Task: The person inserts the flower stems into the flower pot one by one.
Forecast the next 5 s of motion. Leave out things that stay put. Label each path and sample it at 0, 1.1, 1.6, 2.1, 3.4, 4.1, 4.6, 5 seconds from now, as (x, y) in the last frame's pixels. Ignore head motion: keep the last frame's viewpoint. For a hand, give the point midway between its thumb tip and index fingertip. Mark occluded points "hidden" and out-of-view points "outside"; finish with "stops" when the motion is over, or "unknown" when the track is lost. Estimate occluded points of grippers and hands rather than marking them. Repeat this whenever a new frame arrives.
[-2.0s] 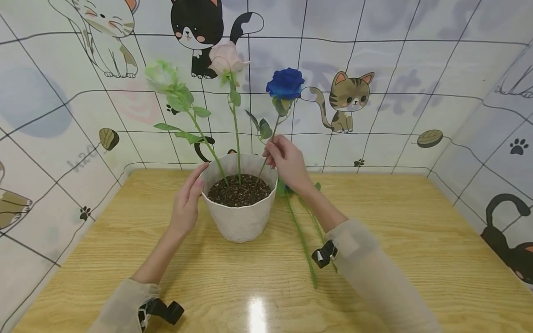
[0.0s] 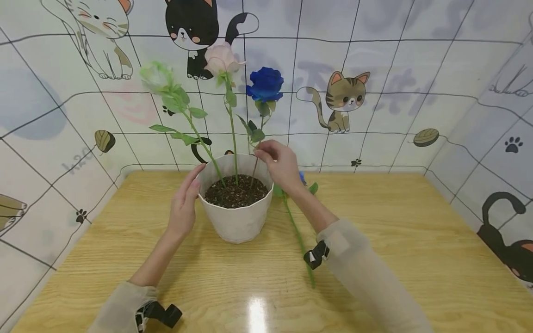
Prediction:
bright blue rose: (311, 191) (311, 191) (311, 191) (311, 191) (311, 191) (311, 191) (311, 191) (312, 216)
right hand: (259, 151) (273, 150) (289, 156) (306, 163) (325, 191) (321, 205) (315, 212) (312, 219)

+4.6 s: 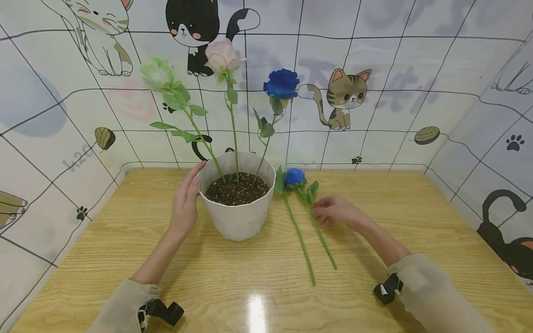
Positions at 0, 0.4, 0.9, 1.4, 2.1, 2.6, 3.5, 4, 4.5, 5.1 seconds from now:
bright blue rose: (312, 214) (313, 214) (317, 212) (323, 200) (330, 178) (335, 156) (341, 129) (323, 124) (301, 137) (293, 145)
right hand: (316, 210) (312, 217) (314, 211) (322, 194) (330, 173) (334, 158) (335, 130) (314, 127) (293, 142) (284, 151)

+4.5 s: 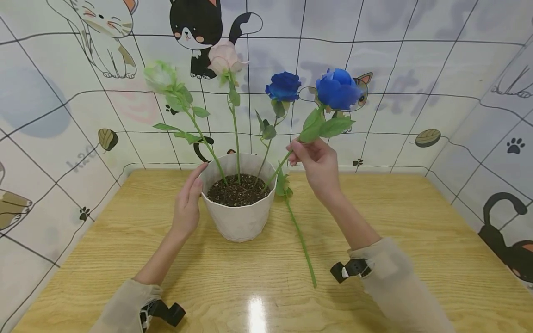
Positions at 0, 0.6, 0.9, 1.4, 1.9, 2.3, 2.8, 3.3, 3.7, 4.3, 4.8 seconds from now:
bright blue rose: (302, 140) (295, 147) (289, 153) (286, 154) (284, 155) (282, 156) (280, 154) (286, 155) (292, 159) stops
right hand: (295, 144) (286, 153) (281, 160) (275, 166) (274, 169) (271, 169) (270, 170) (275, 169) (283, 174) (292, 179) (304, 181)

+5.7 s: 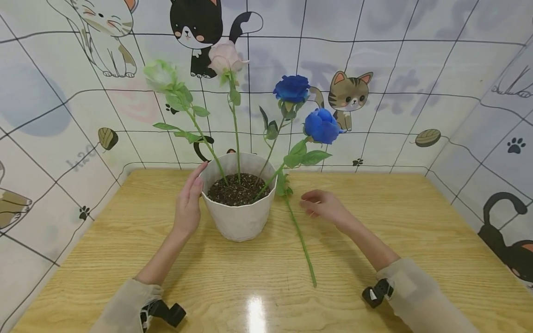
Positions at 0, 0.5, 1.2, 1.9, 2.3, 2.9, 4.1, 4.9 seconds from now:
white rose: (297, 224) (297, 224) (297, 223) (300, 218) (307, 192) (336, 166) (388, 125) (367, 118)
right hand: (305, 201) (299, 212) (295, 217) (300, 213) (309, 196) (333, 175) (365, 140) (331, 139)

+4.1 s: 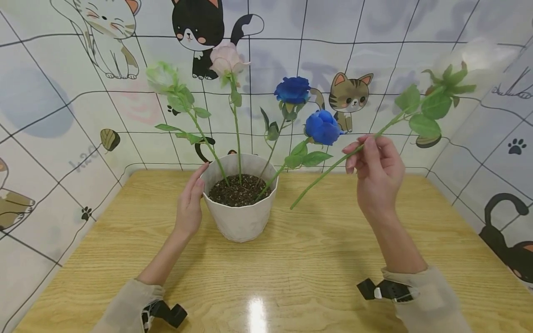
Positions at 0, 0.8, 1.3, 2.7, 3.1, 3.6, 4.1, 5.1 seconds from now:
white rose: (388, 126) (368, 119) (336, 129) (293, 141) (287, 147) (281, 149) (278, 151) (282, 162)
right hand: (366, 141) (332, 140) (304, 152) (271, 169) (265, 173) (259, 179) (256, 183) (254, 193)

